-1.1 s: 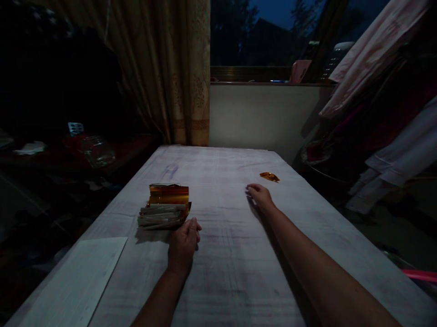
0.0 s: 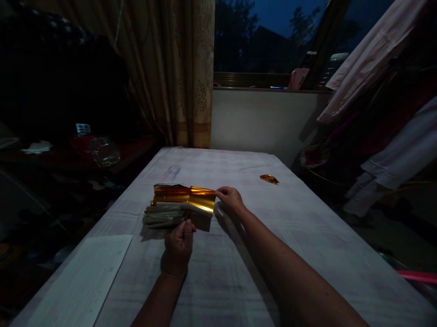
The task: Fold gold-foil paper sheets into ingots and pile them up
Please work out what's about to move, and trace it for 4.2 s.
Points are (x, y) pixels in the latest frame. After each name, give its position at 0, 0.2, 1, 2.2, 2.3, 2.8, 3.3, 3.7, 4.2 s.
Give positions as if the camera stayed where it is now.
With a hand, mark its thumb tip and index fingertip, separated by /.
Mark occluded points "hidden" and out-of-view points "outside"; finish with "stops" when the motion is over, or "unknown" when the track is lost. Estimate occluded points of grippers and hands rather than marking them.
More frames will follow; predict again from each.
gold-foil paper sheet with white back: (201, 201) (222, 214) (242, 225) (246, 234) (246, 236) (238, 251) (238, 267) (238, 259) (233, 245)
left hand: (189, 223)/(194, 234) (196, 226)/(198, 237) (221, 235)/(222, 221) (209, 229)/(211, 227) (209, 229)/(210, 227) (209, 226)/(206, 225) (223, 246)/(227, 243) (224, 245)/(229, 237) (219, 239)/(219, 223)
right hand: (215, 193)/(214, 195) (236, 203)/(237, 207) (257, 223)/(254, 225) (269, 223)/(267, 223) (269, 223)/(267, 224) (269, 252)/(263, 258) unknown

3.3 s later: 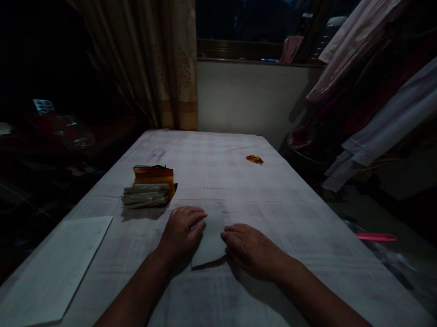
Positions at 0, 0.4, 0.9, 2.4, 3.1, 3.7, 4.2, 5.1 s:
gold-foil paper sheet with white back: (211, 238) (213, 231) (211, 221) (217, 227) (214, 230) stops
left hand: (202, 222)/(205, 219) (201, 220)/(208, 213) (200, 216)/(200, 202) (204, 220)/(203, 221) stops

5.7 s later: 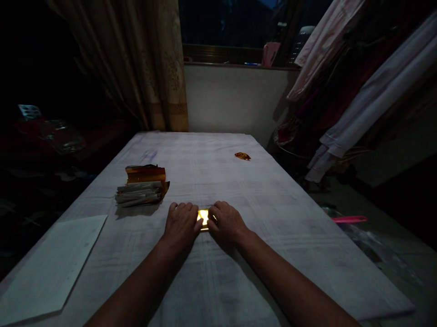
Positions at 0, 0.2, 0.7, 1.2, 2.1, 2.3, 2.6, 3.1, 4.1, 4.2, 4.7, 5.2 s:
left hand: (199, 218)/(195, 217) (199, 222)/(195, 218) (198, 228)/(197, 217) (207, 225)/(197, 216) (186, 228)/(190, 223) (186, 228)/(191, 224) (190, 229)/(194, 228) (196, 231)/(199, 236) (194, 222)/(192, 227) (194, 222)/(192, 227) (193, 222)/(192, 226) (193, 221)/(193, 223)
right hand: (209, 220)/(210, 217) (207, 224)/(211, 220) (208, 230)/(209, 221) (216, 229)/(209, 222) (206, 240)/(200, 223) (199, 249)/(197, 224) (214, 243)/(211, 220) (214, 232)/(213, 230) (220, 219)/(221, 223) (220, 219)/(220, 223) (219, 218)/(220, 223) (220, 217)/(220, 218)

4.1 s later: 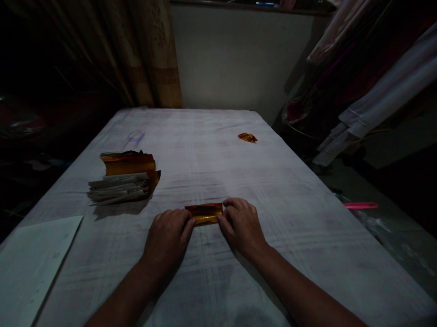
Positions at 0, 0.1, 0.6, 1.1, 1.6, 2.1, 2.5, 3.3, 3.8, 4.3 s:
left hand: (191, 221)/(189, 226) (191, 220)/(189, 226) (190, 220)/(188, 224) (189, 218)/(190, 221) (194, 219)/(191, 223) (194, 219)/(192, 221) (217, 243)/(218, 224) (191, 241)/(194, 225) (206, 238)/(204, 223) (193, 237)/(195, 222)
right hand: (222, 215)/(222, 220) (221, 215)/(222, 220) (221, 213)/(222, 219) (222, 212)/(221, 213) (212, 212)/(216, 211) (221, 211)/(225, 211) (225, 210)/(227, 211) (202, 240)/(196, 219) (217, 239)/(214, 215) (219, 234)/(213, 218)

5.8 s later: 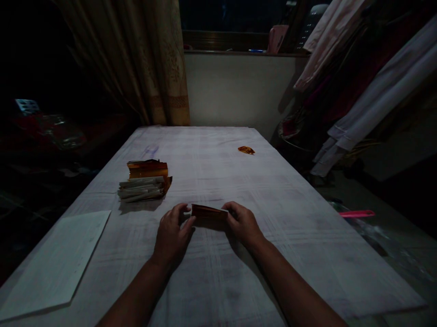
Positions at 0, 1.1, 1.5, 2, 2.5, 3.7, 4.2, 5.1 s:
gold-foil paper sheet with white back: (208, 217) (203, 215) (208, 223) (209, 228) (209, 222) stops
left hand: (191, 217)/(188, 209) (184, 213)/(186, 212) (186, 226)/(196, 229) (198, 244)/(204, 236) (197, 231)/(197, 234) (201, 236)/(209, 230) stops
right hand: (227, 215)/(221, 213) (221, 220)/(213, 215) (225, 222)/(222, 226) (229, 236)/(220, 229) (226, 226)/(223, 227) (223, 220)/(227, 225) (224, 219)/(227, 223) (224, 223)/(233, 201)

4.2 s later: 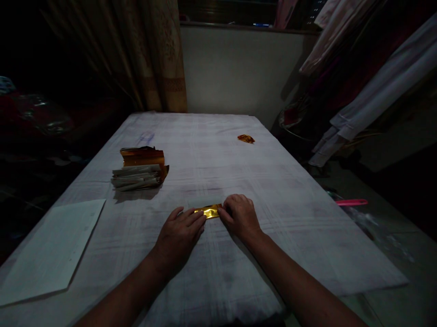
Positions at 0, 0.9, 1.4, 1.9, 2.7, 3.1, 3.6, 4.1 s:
gold-foil paper sheet with white back: (208, 211) (209, 210) (206, 210) (205, 210) (207, 211) (208, 219) (222, 213) (229, 213)
left hand: (200, 225)/(207, 217) (201, 226)/(207, 219) (201, 235)/(204, 221) (184, 233)/(188, 224) (190, 216)/(197, 206) (194, 230)/(203, 219) (207, 239)/(217, 227) (210, 212)/(221, 208)
right hand: (221, 207)/(224, 212) (221, 212)/(230, 190) (222, 212)/(231, 192) (223, 211)/(230, 192) (213, 229)/(213, 217) (204, 237)/(213, 223) (237, 222)/(228, 219) (245, 215)/(236, 214)

